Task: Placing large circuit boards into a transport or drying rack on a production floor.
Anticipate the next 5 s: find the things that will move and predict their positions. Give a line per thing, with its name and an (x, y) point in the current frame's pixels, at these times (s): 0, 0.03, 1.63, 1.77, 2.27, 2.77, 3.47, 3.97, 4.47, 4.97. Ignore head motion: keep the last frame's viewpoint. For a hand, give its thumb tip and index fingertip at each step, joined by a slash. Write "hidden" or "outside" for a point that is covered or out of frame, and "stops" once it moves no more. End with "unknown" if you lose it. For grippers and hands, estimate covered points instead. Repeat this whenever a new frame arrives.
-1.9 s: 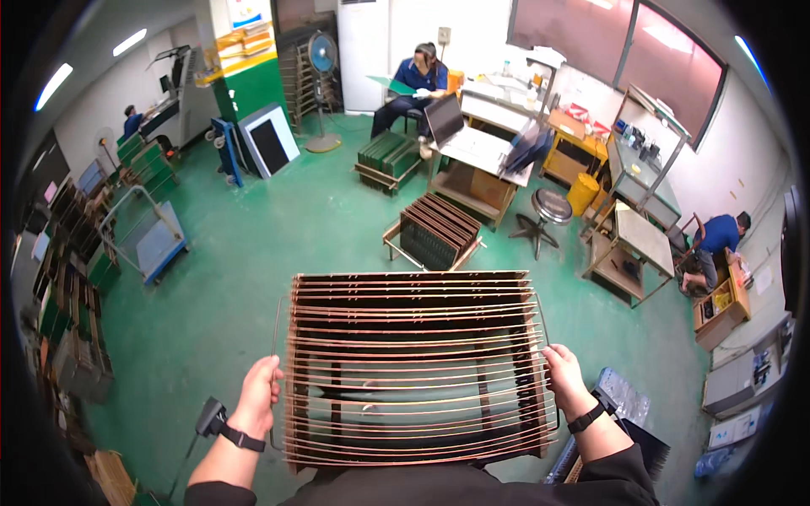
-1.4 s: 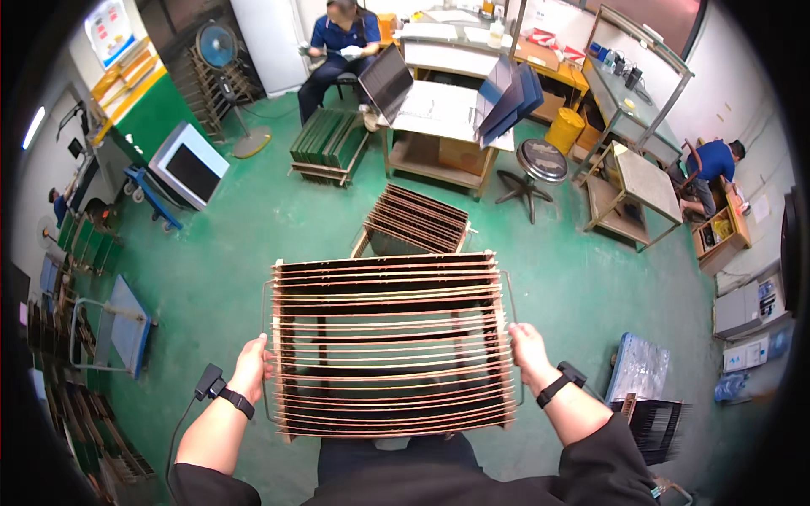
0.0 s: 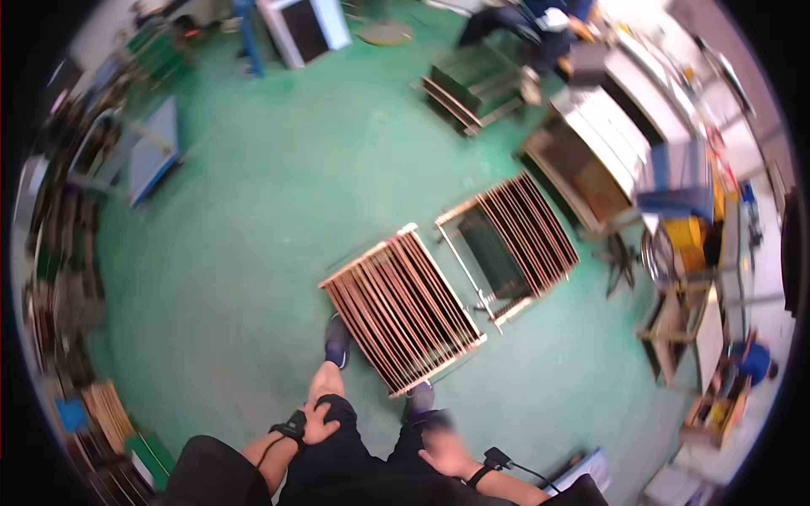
left hand: (339, 424)/(328, 405) (340, 435)/(328, 416) outside outside outside outside outside unknown
right hand: (422, 453)/(429, 434) (427, 455)/(432, 435) outside outside outside outside outside unknown

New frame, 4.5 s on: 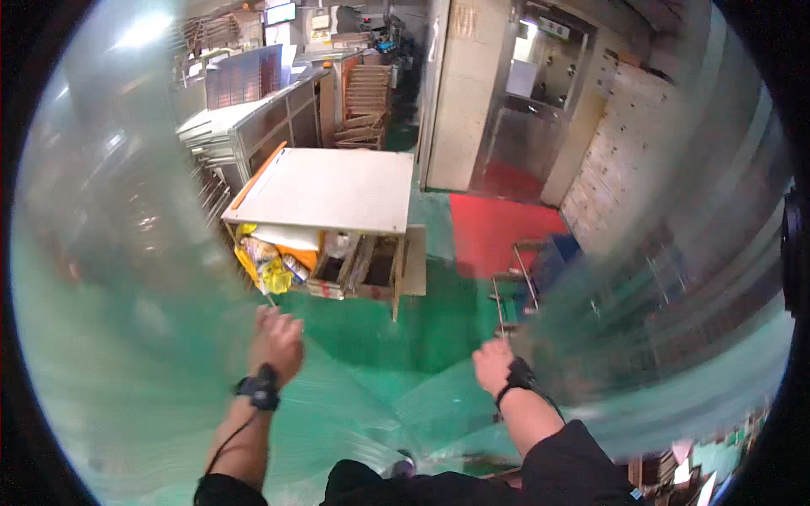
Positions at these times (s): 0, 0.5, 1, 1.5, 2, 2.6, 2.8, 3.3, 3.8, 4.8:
clear plastic strip curtain: (633, 316) (509, 504) stops
metal rack of blue boards: hidden (586, 396) (586, 396) (586, 396) (586, 396) (586, 396) (586, 396) (586, 396) (577, 393) (473, 413)
metal rack of perforated copper boards: hidden hidden hidden hidden hidden hidden hidden (518, 382) (512, 409) (450, 374)
left hand: (296, 342)/(300, 329) (284, 296)/(282, 290) (441, 255)/(438, 257) (436, 252)/(434, 255) (494, 231)/(494, 234) (551, 283)/(551, 288) (567, 302)/(573, 309) (592, 348)/(594, 346) (592, 347)/(598, 346) (563, 385)/(557, 386)
right hand: (480, 363)/(481, 361) (532, 375)/(537, 376) (539, 286)/(541, 291) (558, 314)/(561, 321) (502, 351)/(500, 363) (513, 405)/(507, 412) (504, 400)/(496, 404) (493, 392)/(485, 399) (497, 415)/(498, 415) (366, 399)/(368, 400)

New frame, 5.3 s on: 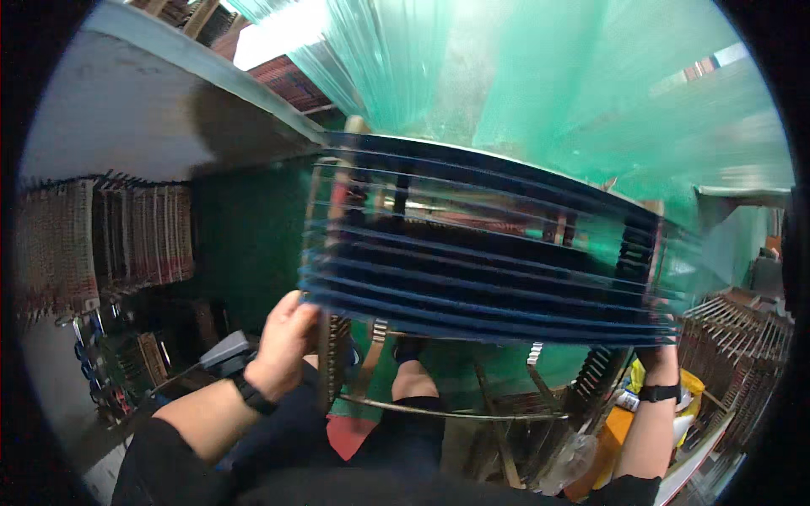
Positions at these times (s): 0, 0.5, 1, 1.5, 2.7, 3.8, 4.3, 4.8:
metal rack of blue boards: (481, 291) (328, 312) (248, 242) (255, 234) hidden hidden hidden hidden
metal rack of perforated copper boards: (468, 221) (427, 242) (427, 242) (427, 242) (471, 266) hidden hidden outside
left hand: (315, 301)/(322, 306) (179, 303)/(188, 309) (161, 271)/(173, 270) (184, 247)/(187, 244) (344, 242)/(354, 245) unknown
right hand: (656, 298)/(638, 290) (594, 335)/(585, 330) (333, 196)/(333, 202) (314, 208)/(314, 209) (569, 310)/(565, 309) unknown

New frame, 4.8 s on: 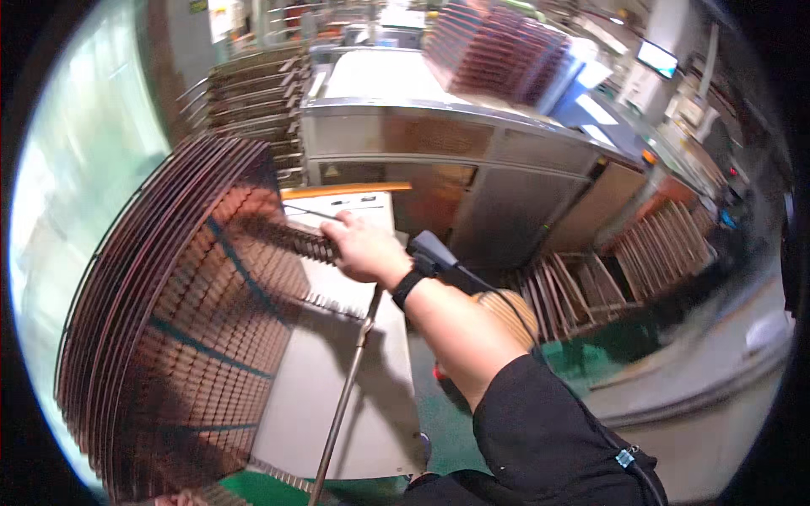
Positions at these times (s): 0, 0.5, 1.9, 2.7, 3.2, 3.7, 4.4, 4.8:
metal rack of perforated copper boards: (215, 335) (228, 340) (233, 336) (323, 350) stops
perforated copper and blue circuit board: (456, 44) (456, 44) (457, 52) hidden hidden (231, 198) (159, 258) (183, 237)
left hand: (167, 493)/(178, 504) outside (371, 397)/(341, 403) (400, 319)/(377, 327) (208, 93)/(139, 77) unknown
right hand: (345, 253)/(332, 229) (335, 224)/(320, 207) (468, 30)/(477, 37) unknown

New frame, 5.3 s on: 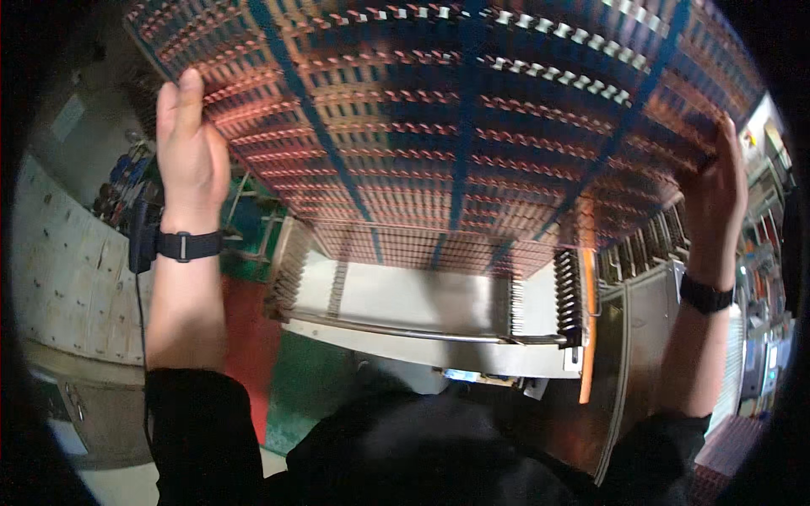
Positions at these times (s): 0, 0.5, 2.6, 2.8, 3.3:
perforated copper and blue circuit board: (456, 120) (447, 123) (409, 260) stops
right hand: (723, 127)/(701, 103) (705, 123)/(686, 102) unknown

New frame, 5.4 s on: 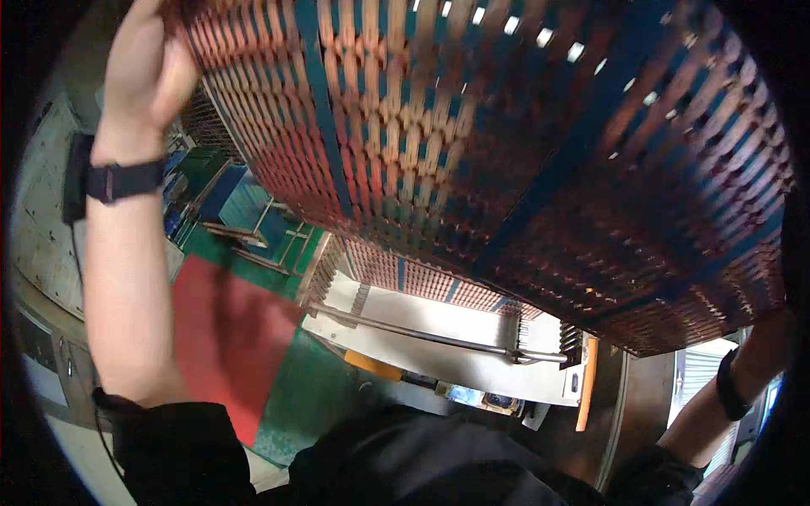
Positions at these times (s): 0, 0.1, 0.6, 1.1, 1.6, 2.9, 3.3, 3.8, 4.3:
perforated copper and blue circuit board: (494, 158) (482, 154) (484, 156) (489, 174) (490, 172) (482, 167) (472, 185) (462, 242) (462, 242)
left hand: outside (173, 25)/(208, 3) (245, 91)/(266, 75) (245, 118)/(261, 112) (272, 114)/(280, 104) (261, 115)/(262, 97) (287, 137)/(280, 116) (275, 223)/(281, 189) (497, 369)/(507, 340)
right hand: (768, 265)/(776, 239) (763, 252)/(771, 225) (736, 184)/(740, 149) (699, 140)/(688, 137) (689, 213)/(699, 181) (683, 209)/(683, 193) (681, 233)/(676, 214) (696, 326)/(701, 313) (694, 453)/(707, 446)

